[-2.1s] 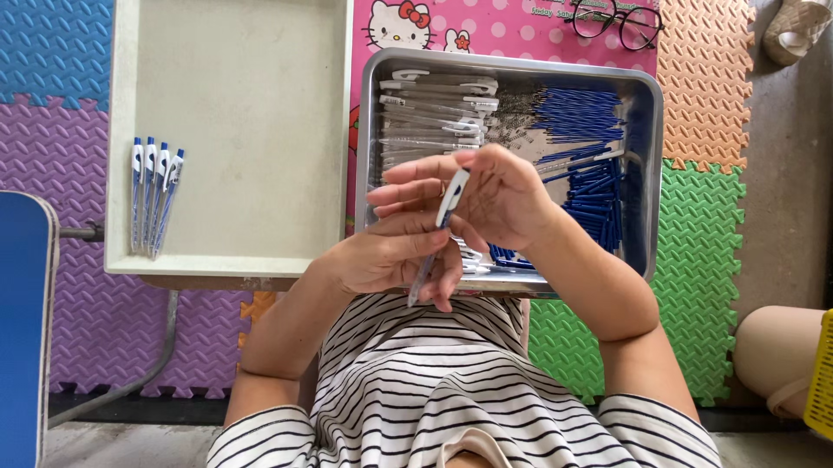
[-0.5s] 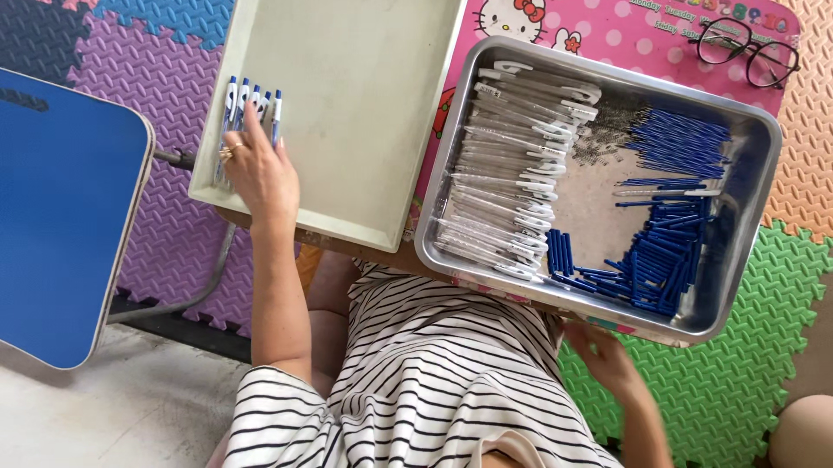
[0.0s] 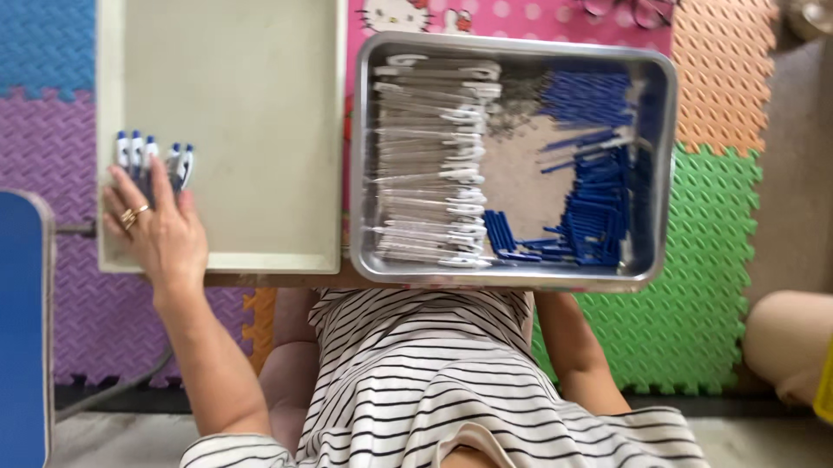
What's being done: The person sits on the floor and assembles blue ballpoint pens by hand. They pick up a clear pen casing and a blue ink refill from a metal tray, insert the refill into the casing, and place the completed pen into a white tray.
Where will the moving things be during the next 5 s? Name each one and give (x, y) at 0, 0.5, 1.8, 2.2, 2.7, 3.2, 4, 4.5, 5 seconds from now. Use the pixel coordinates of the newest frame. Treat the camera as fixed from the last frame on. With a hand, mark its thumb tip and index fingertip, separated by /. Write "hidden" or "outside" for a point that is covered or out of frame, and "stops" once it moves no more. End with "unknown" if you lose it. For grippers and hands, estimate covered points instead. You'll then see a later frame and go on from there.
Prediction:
assembled blue and white pen: (180, 186) (180, 209) stops
thin blue ink refill: hidden hidden (632, 112) (663, 189) (549, 243) (537, 219) (545, 280) (501, 247) (666, 241)
small metal spring: hidden hidden hidden (518, 131) (458, 244) (448, 251) (453, 272) (461, 258) (626, 236)
left hand: (185, 193)/(155, 159) (176, 186)/(135, 157) (515, 130)/(519, 132) (518, 141)/(519, 137) (456, 244)/(456, 241) (444, 252)/(444, 253) (446, 272)/(449, 272) (459, 263)/(465, 257) (430, 203)/(440, 218)
right hand: (529, 292)/(530, 287) (534, 343)/(521, 313) (599, 135)/(596, 134) (632, 172)/(639, 161) (531, 252)/(513, 242) (522, 258)/(522, 237) (535, 283)/(525, 276) (493, 249)/(481, 246) (674, 246)/(673, 232)

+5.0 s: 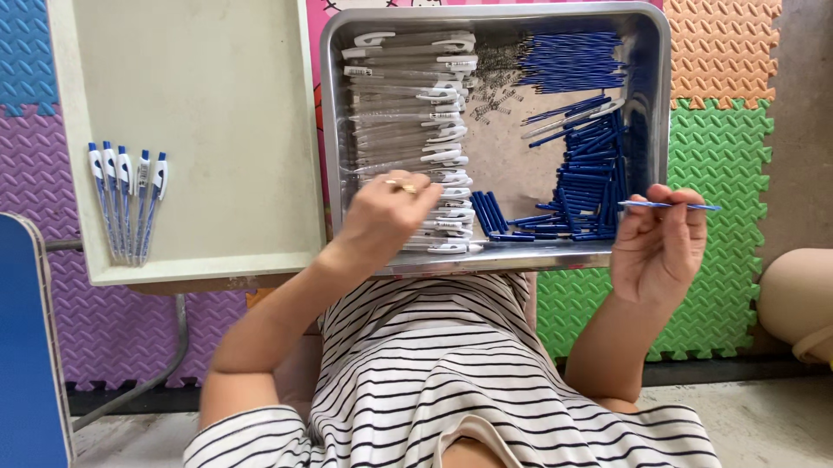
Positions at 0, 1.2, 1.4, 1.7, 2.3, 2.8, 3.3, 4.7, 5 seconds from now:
clear pen casing with white clip: (416, 212) (427, 223) (437, 254) (440, 249) (391, 235) (378, 230) (425, 237) (436, 261) (448, 273)
thin blue ink refill: (669, 205) (552, 222) (519, 209) (468, 218) hidden hidden hidden hidden hidden
blue pen plunger: hidden hidden hidden hidden (512, 225) (543, 242) (468, 240) (510, 245) (524, 236)
small metal spring: (626, 203) (484, 224) hidden hidden hidden hidden hidden hidden hidden
left hand: (413, 183)/(424, 199) (439, 234)/(454, 225) (452, 255)/(466, 232) (441, 244)/(452, 224) (383, 230)/(394, 208) (397, 240)/(404, 219) (468, 252)/(464, 236) (458, 271)/(482, 247) (467, 287)/(493, 268)
right hand: (678, 210)/(676, 196) (551, 225)/(542, 216) (504, 225)/(528, 170) (480, 210)/(461, 192) (498, 232)/(503, 209) (513, 245)/(513, 236) (476, 256)/(466, 249) (537, 236)/(540, 222) (555, 234)/(558, 217)

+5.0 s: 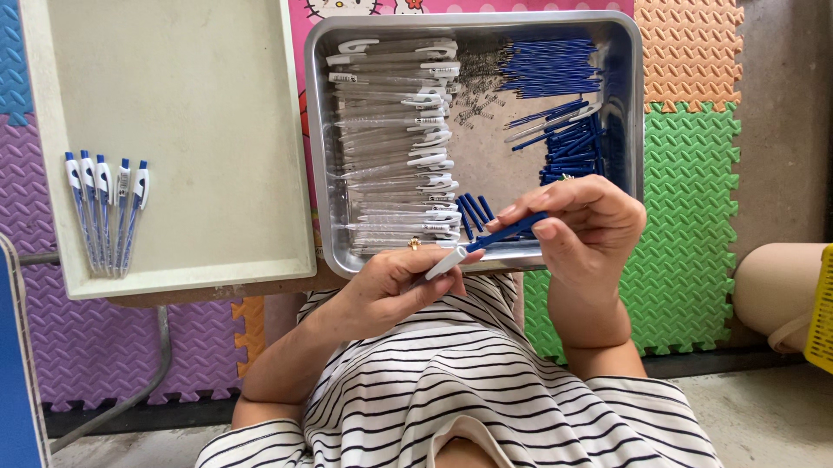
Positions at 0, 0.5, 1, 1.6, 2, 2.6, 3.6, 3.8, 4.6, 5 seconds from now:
clear pen casing with white clip: (435, 270) (440, 277) (440, 271) (441, 255) (448, 254) (453, 255) (442, 202) (440, 209) (415, 193) (414, 190)
blue pen plunger: (508, 231) (511, 237) (490, 234) (470, 207) (482, 207) (484, 207) (458, 149) (460, 153) (430, 142) (430, 136)
left hand: (453, 284)/(479, 264) (457, 287)/(491, 263) (454, 281)/(490, 266) (453, 269)/(481, 259) (461, 271)/(497, 261) (468, 273)/(499, 269) (458, 220)/(470, 219) (457, 226)/(476, 222) (430, 205)/(446, 214) (431, 206)/(445, 213)
right hand: (537, 227)/(539, 212) (533, 229)/(538, 214) (493, 232)/(491, 203) (466, 219)/(460, 193) (485, 196)/(462, 201) (501, 219)/(470, 193) (426, 208)/(418, 147) (498, 128)/(401, 114) (397, 209)/(375, 159) (414, 183)/(380, 166)

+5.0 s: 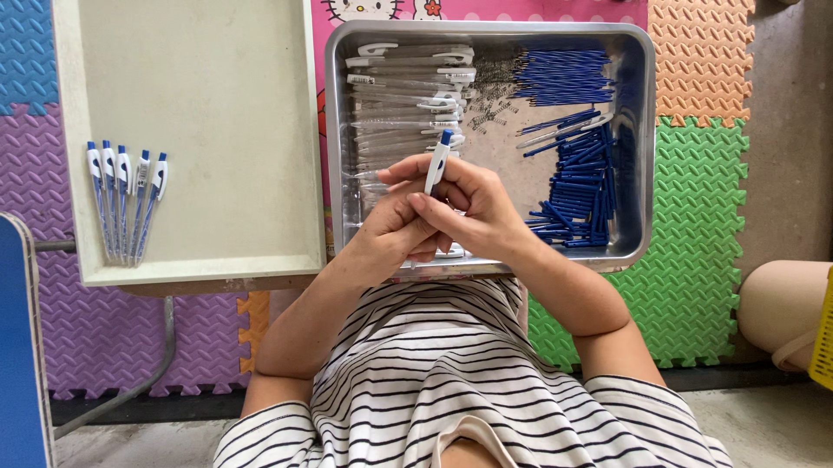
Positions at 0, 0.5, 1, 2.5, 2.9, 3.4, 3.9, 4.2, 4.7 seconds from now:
clear pen casing with white clip: (428, 190) (438, 203) (433, 191) (154, 202) (161, 204) stops
thin blue ink refill: hidden hidden hidden hidden hidden hidden (615, 84) (621, 121) (630, 119)
blue pen plunger: (445, 138) (460, 150) (454, 142) (169, 151) (176, 151) stops
left hand: (444, 206)/(457, 214) (455, 217)/(478, 211) (451, 208)/(461, 216) (162, 197)/(141, 183) (237, 148)/(232, 146) (499, 98)/(506, 109) (492, 111)/(500, 115) (496, 88)/(500, 91) (507, 84)/(507, 75)
right hand: (429, 183)/(394, 166) (457, 127)/(400, 173) (446, 160)/(387, 170) (590, 197)/(578, 174) (592, 153)/(583, 141) (570, 85)/(566, 90) (597, 82)/(596, 67) (624, 106)/(617, 93) (617, 124)/(612, 113)

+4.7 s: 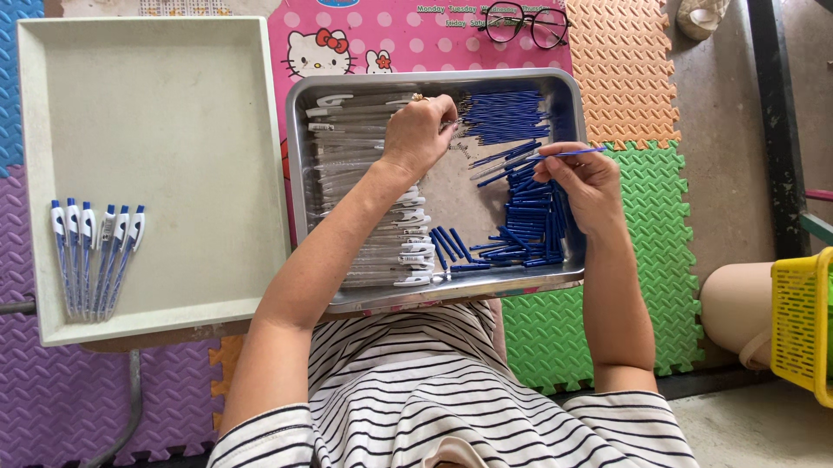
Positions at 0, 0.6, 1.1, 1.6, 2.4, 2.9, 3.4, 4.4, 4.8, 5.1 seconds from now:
clear pen casing with white clip: hidden hidden hidden hidden hidden (379, 253) (381, 252) (380, 267) (365, 280) (328, 281)
thin blue ink refill: (560, 155) (555, 151) (542, 220) (492, 255) (463, 258) (502, 233) (517, 240) (453, 247) hidden hidden
small metal spring: hidden (457, 122) (436, 228) (422, 263) (421, 261) (473, 249) (479, 254) hidden hidden hidden
left hand: (454, 129)/(452, 122) (459, 125)/(454, 118) (431, 245)/(436, 233) (416, 273)/(415, 260) (413, 263)/(414, 257) (410, 260)/(416, 244) (388, 267)/(392, 255) (390, 271)/(394, 266) (386, 274)/(380, 258) (347, 292)/(332, 273)
right hand: (549, 160)/(544, 151) (541, 164)/(536, 156) (519, 228)/(513, 224) (461, 265)/(459, 262) (457, 268)/(440, 252) (522, 228)/(508, 218) (533, 240)/(516, 229) (440, 257)/(441, 235) (394, 286)/(393, 234) (456, 242)/(438, 235)

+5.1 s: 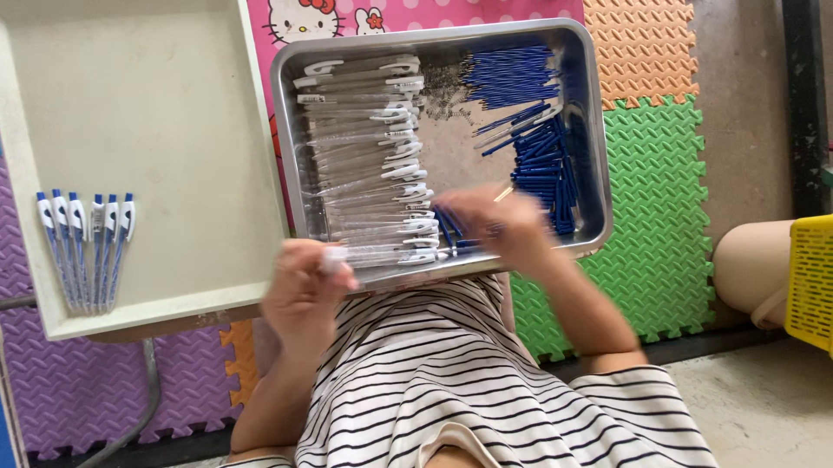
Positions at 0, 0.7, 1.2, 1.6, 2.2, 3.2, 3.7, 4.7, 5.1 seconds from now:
clear pen casing with white clip: (328, 263) (334, 262) (379, 256) (376, 255) (398, 268) (412, 266) (415, 260) (409, 239) (411, 231)
blue pen plunger: hidden (478, 198) (433, 256) (438, 236) (480, 223) (449, 217) (442, 206) (426, 194) (426, 192)
left hand: (348, 273)/(332, 254) (346, 259)/(345, 234) (409, 260)/(409, 241) (420, 264)/(410, 245) (420, 274)/(436, 262) (426, 275)/(448, 266) (434, 272)/(452, 261) (425, 248)/(444, 239) (416, 240)/(431, 217)
right hand: (462, 215)/(443, 208) (483, 216)/(473, 185) (438, 268)/(429, 224) (440, 241)/(461, 210) (496, 225)/(484, 209) (436, 227)/(430, 230) (456, 216)/(425, 178) (398, 268)/(424, 156) (400, 244)/(403, 173)

